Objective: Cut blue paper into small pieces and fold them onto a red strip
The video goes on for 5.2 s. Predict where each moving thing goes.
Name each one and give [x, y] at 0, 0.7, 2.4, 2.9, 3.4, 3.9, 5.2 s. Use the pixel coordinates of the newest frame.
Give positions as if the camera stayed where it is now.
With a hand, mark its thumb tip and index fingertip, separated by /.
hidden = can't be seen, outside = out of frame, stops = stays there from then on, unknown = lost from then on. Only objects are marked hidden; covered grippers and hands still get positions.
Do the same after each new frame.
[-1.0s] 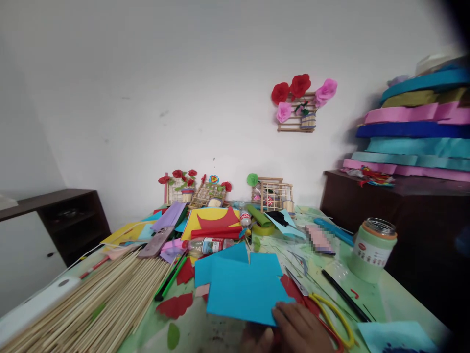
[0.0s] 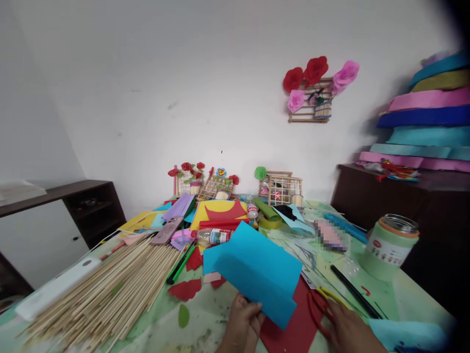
large blue paper sheet: [258, 272] [235, 259] [242, 267] [248, 265] [245, 274] [247, 274] [246, 287]
red and yellow scissors: [328, 301] [332, 298] [308, 320] [313, 316] [321, 321] [331, 325] [326, 283]
left hand: [263, 302]/[250, 274] [242, 277]/[230, 261] [247, 287]/[222, 265] [258, 297]/[255, 276] [250, 293]/[256, 287] [260, 297]/[271, 292] [256, 273]/[258, 270]

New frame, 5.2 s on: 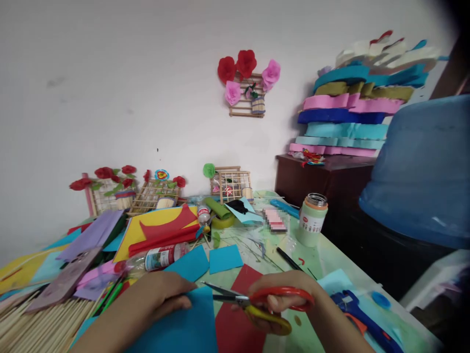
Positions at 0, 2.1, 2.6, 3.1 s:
large blue paper sheet: [180, 326] [177, 348] outside outside
red and yellow scissors: [253, 302] hidden [260, 317] hidden
left hand: [192, 301]/[199, 292] [205, 300]/[200, 302] [201, 329]/[192, 319] [200, 337]/[186, 323]

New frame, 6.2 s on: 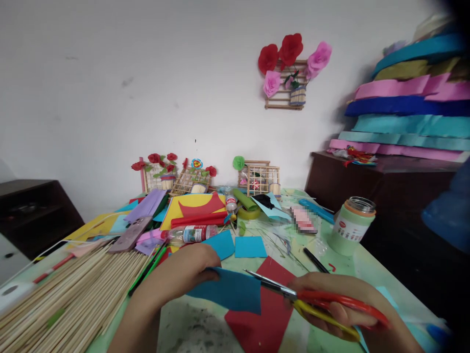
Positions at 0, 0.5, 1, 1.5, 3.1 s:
large blue paper sheet: [229, 290] [228, 303] [220, 307] [227, 302] [230, 302]
red and yellow scissors: [303, 298] [296, 300] [293, 298] [293, 301] [285, 297]
left hand: [218, 274]/[215, 277] [218, 279]/[215, 282] [216, 284]/[210, 286] [214, 280]/[213, 282] [215, 277]/[213, 276]
right hand: [333, 315]/[296, 318] [310, 321]/[289, 318] [317, 306]/[295, 318] [312, 304]/[287, 304] [309, 308]/[287, 322]

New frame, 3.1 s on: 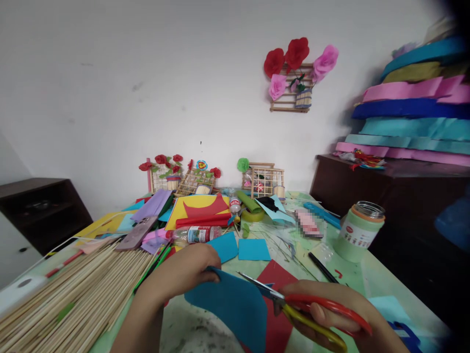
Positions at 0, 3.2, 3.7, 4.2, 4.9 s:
large blue paper sheet: [234, 304] [247, 303] [246, 303] [244, 300] [252, 309]
red and yellow scissors: [290, 302] hidden [291, 297] [289, 297] [283, 291]
left hand: [219, 279]/[217, 278] [218, 270]/[208, 270] [217, 269]/[208, 268] [217, 259]/[211, 260] [225, 261]/[219, 263]

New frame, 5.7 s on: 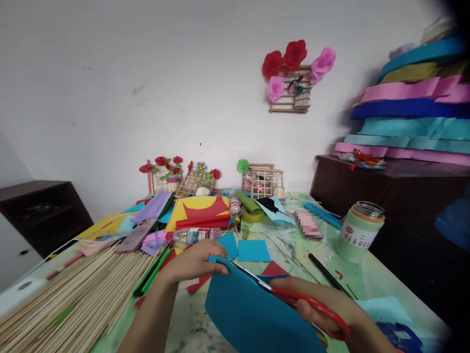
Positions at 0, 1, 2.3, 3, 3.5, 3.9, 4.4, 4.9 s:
large blue paper sheet: [253, 316] [257, 316] [263, 317] [281, 305] [297, 281] [282, 292] [272, 328] [272, 328]
red and yellow scissors: [279, 293] [278, 294] [273, 295] [293, 276] [324, 250] [291, 259] [287, 268] [289, 268]
narrow blue paper strip: hidden hidden hidden [210, 260] [209, 246] [194, 222] [250, 276] [248, 281]
left hand: [230, 273]/[223, 272] [234, 278]/[232, 273] [237, 287]/[225, 277] [216, 243]/[209, 250] [191, 246]/[192, 246] [190, 248]/[193, 239] [244, 292]/[250, 283] [225, 267]/[223, 256]
right hand: [296, 308]/[271, 295] [289, 312]/[266, 295] [284, 308]/[262, 301] [295, 302]/[278, 270] [314, 262]/[300, 245] [282, 266]/[284, 264] [273, 257]/[278, 265] [276, 259]/[275, 262]

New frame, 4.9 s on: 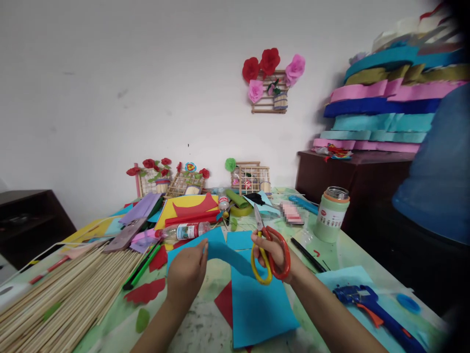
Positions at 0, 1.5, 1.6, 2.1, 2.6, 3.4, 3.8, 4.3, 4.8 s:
red and yellow scissors: [264, 241] [242, 258] [240, 258] [236, 260] [235, 262] stops
narrow blue paper strip: [230, 257] [203, 246] stops
left hand: [209, 248]/[208, 239] [203, 238]/[204, 231] [207, 241]/[205, 231] stops
right hand: [252, 234]/[254, 239] [234, 267]/[237, 248] [233, 272]/[236, 249] [230, 277]/[234, 251] [226, 279]/[233, 252] [227, 277]/[232, 253] [227, 279]/[232, 256] [226, 277]/[230, 260] [227, 275]/[233, 264]

